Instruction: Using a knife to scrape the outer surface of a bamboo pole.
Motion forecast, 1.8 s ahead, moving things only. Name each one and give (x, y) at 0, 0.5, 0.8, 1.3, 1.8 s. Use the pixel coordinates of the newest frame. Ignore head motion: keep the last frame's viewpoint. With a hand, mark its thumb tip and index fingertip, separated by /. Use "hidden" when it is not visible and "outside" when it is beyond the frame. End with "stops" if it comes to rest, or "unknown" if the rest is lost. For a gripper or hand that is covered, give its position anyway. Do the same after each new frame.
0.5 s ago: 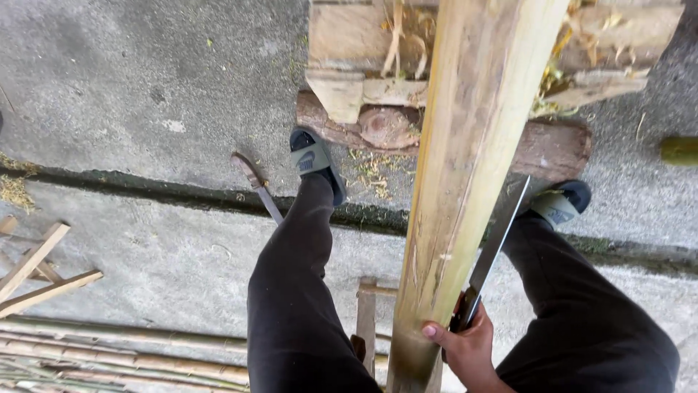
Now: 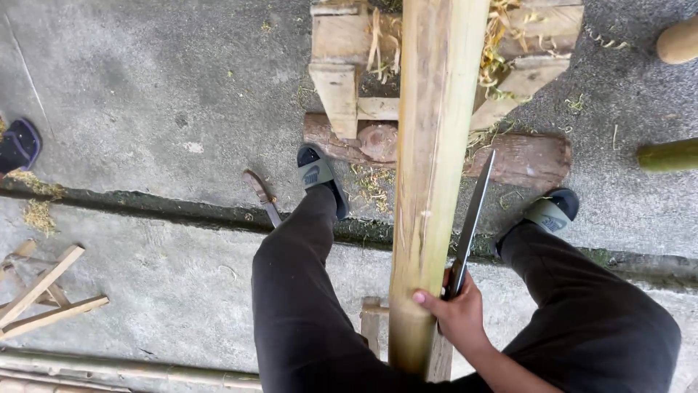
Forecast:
black-handled knife: (469, 229) (476, 253) (472, 291) outside (482, 355)
partly scraped pale bamboo pole: (438, 136) (437, 144) (439, 182) (435, 245) (422, 223)
right hand: (417, 296)/(433, 279) (427, 301)/(442, 289) (439, 317)/(448, 318) outside outside

